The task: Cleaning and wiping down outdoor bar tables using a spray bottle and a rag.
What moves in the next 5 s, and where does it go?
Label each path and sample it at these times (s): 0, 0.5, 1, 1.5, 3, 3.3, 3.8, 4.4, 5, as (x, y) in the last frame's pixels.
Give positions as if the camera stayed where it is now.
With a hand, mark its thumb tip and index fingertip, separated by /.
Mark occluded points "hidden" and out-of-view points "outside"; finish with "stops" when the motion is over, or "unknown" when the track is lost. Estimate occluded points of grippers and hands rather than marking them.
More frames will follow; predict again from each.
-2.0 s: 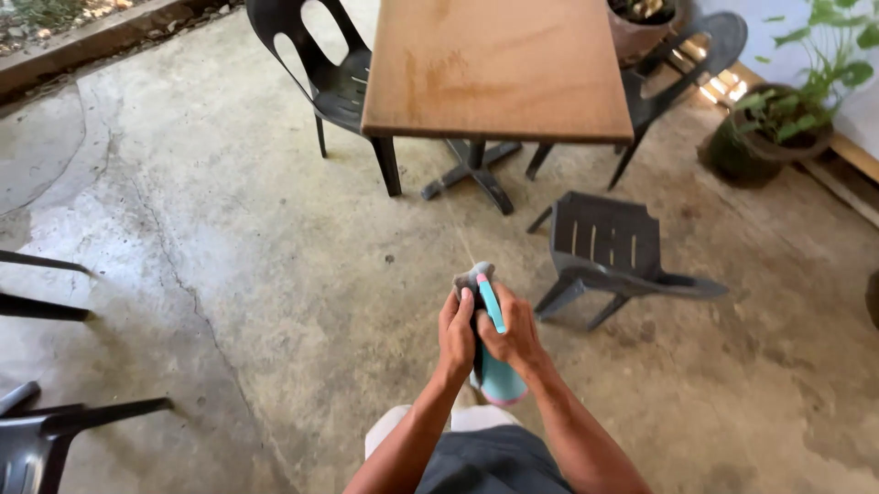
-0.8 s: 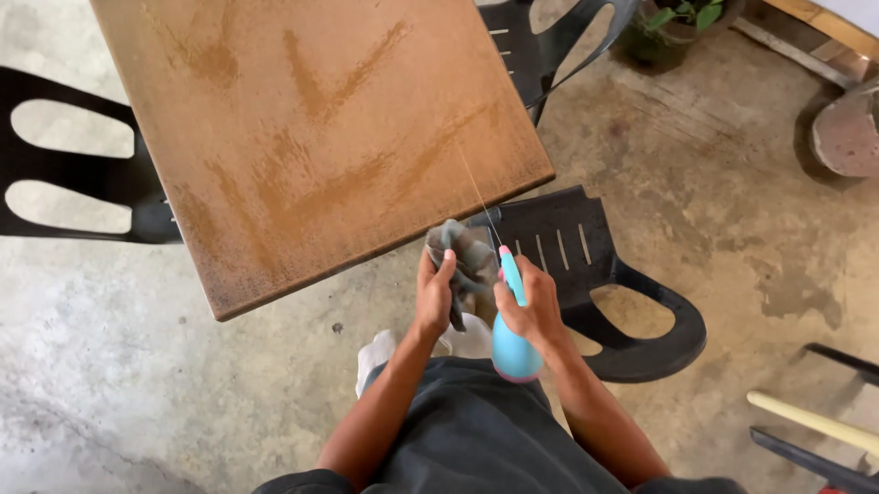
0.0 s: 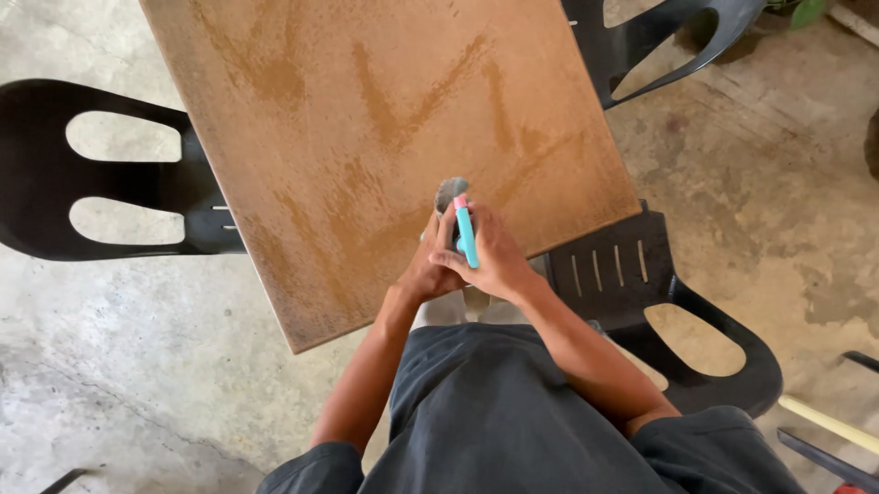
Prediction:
turquoise spray bottle with pink nozzle: (467, 247) (460, 249) (485, 197) (495, 273) (530, 179) (488, 205) (396, 311) (353, 347) (273, 375)
grey-blue rag: (450, 199) (481, 210) (542, 150) (539, 201) (513, 61) (516, 90) (450, 171) (387, 205) (275, 270)
left hand: (479, 265)/(466, 202) (470, 241)/(470, 206) (491, 181)/(495, 158) (505, 243)/(498, 228) (523, 140)/(522, 144) (472, 170)/(471, 174) (384, 276)/(386, 274) (341, 311)/(345, 310) (267, 338)/(272, 331)
right hand: (436, 260)/(461, 205) (482, 215)/(471, 197) (571, 157)/(569, 144) (541, 232)/(551, 197) (490, 104)/(504, 65) (510, 128)/(508, 93) (436, 204)/(435, 168) (372, 240)/(374, 202) (278, 318)/(271, 285)

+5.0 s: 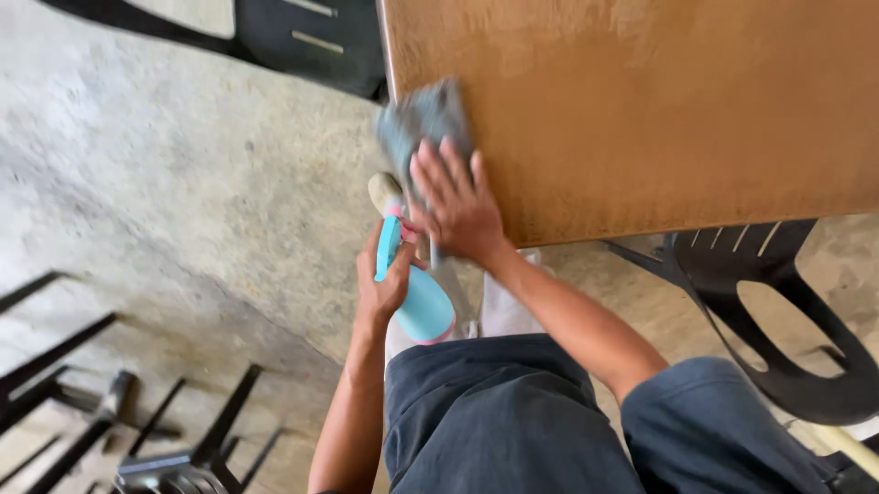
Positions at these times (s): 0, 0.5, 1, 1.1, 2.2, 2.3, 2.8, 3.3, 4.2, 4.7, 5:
turquoise spray bottle with pink nozzle: (413, 285) (407, 207) (369, 50) (342, 4) outside outside outside outside hidden hidden outside
grey-blue rag: (426, 140) (599, 118) outside outside outside outside outside outside hidden hidden outside
left hand: (412, 237)/(414, 226) (420, 143)/(416, 148) outside outside outside outside outside unknown
right hand: (413, 208)/(417, 161) (547, 137)/(595, 110) (389, 36)/outside (453, 24)/outside outside outside outside unknown

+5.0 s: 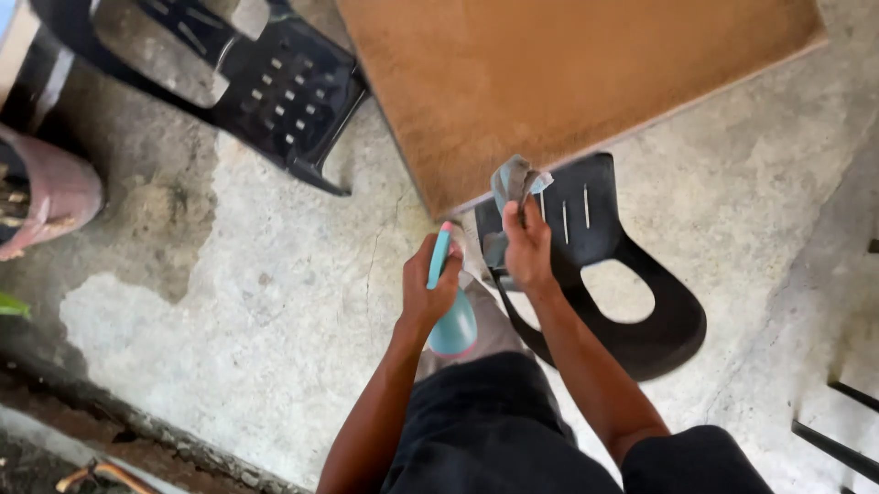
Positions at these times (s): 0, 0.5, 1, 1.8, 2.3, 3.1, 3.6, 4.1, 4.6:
turquoise spray bottle with pink nozzle: (448, 302) (423, 206) (385, 122) outside outside outside outside outside outside
grey-blue rag: (514, 196) (432, 133) (424, 57) (475, 26) outside outside outside outside outside
left hand: (454, 253)/(454, 250) (422, 168)/(426, 168) (392, 87)/(395, 87) outside outside outside outside outside outside
right hand: (513, 206)/(509, 199) (426, 170)/(426, 150) (409, 83)/(433, 70) (447, 31)/(468, 31) outside outside outside outside outside

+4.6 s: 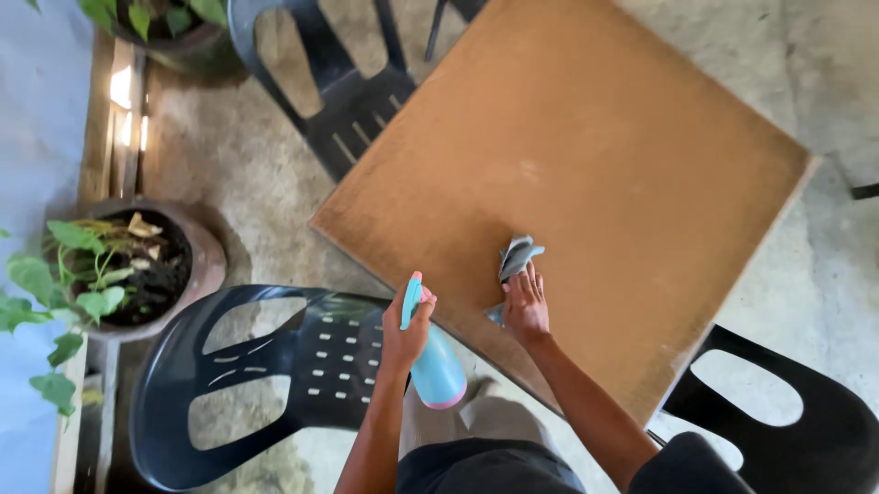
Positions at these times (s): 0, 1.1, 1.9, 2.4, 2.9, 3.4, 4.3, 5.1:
turquoise spray bottle with pink nozzle: (431, 353) outside outside outside outside outside outside outside
grey-blue rag: (516, 265) outside outside outside outside outside outside outside
left hand: (429, 298)/(426, 294) outside outside outside outside outside outside outside
right hand: (504, 287)/(508, 274) outside outside outside outside outside outside outside

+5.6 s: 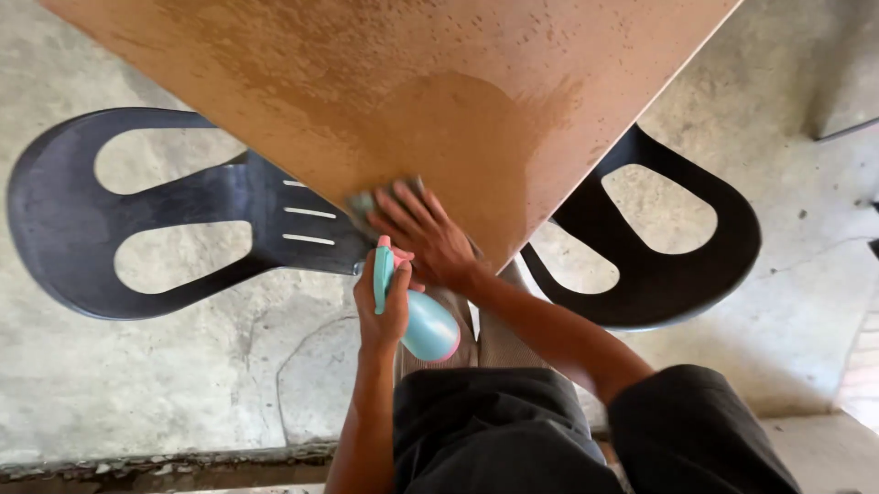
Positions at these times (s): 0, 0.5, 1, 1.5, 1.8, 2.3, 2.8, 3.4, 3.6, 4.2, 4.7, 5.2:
turquoise spray bottle with pink nozzle: (416, 312) (433, 249) (525, 222) (622, 221) (654, 158) (810, 11) outside (810, 63) outside outside (836, 441) (625, 424)
grey-blue rag: (385, 206) (426, 169) (491, 90) (552, 11) outside outside outside (661, 24) outside (807, 383) (685, 316) (583, 320)
left hand: (403, 263)/(399, 242) (430, 189)/(424, 167) (521, 159)/(519, 157) (603, 155)/(601, 162) (632, 93)/(631, 97) outside outside (725, 53)/(703, 51) (829, 110)/(813, 108) outside (807, 416)/(777, 405) (610, 376)/(592, 357)
right hand: (392, 251)/(373, 214) (433, 229)/(419, 179) (500, 133)/(485, 93) (546, 65)/outside outside outside outside outside/(618, 30) outside/(767, 17) (811, 363)/(783, 380) (718, 268)/(685, 297) (624, 289)/(574, 297)

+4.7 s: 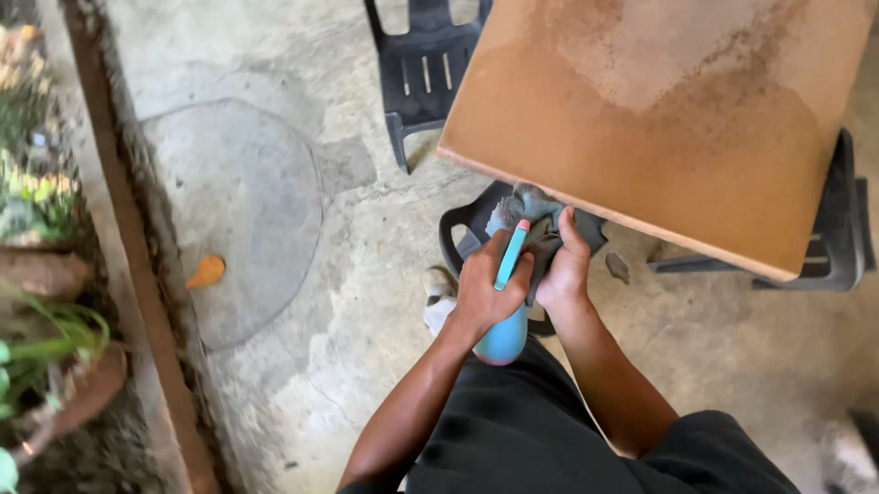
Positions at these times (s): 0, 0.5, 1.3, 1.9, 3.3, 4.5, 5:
turquoise spray bottle with pink nozzle: (504, 309) (456, 180) outside outside outside outside outside
grey-blue rag: (527, 224) (519, 131) outside outside outside (551, 58) (596, 84)
left hand: (526, 256)/(519, 248) (499, 141)/(502, 135) outside outside outside (558, 4)/(552, 14) (597, 2)/(592, 11)
right hand: (574, 210)/(544, 209) (556, 131)/(533, 119) outside outside outside (527, 51)/(534, 78) (599, 58)/(612, 85)

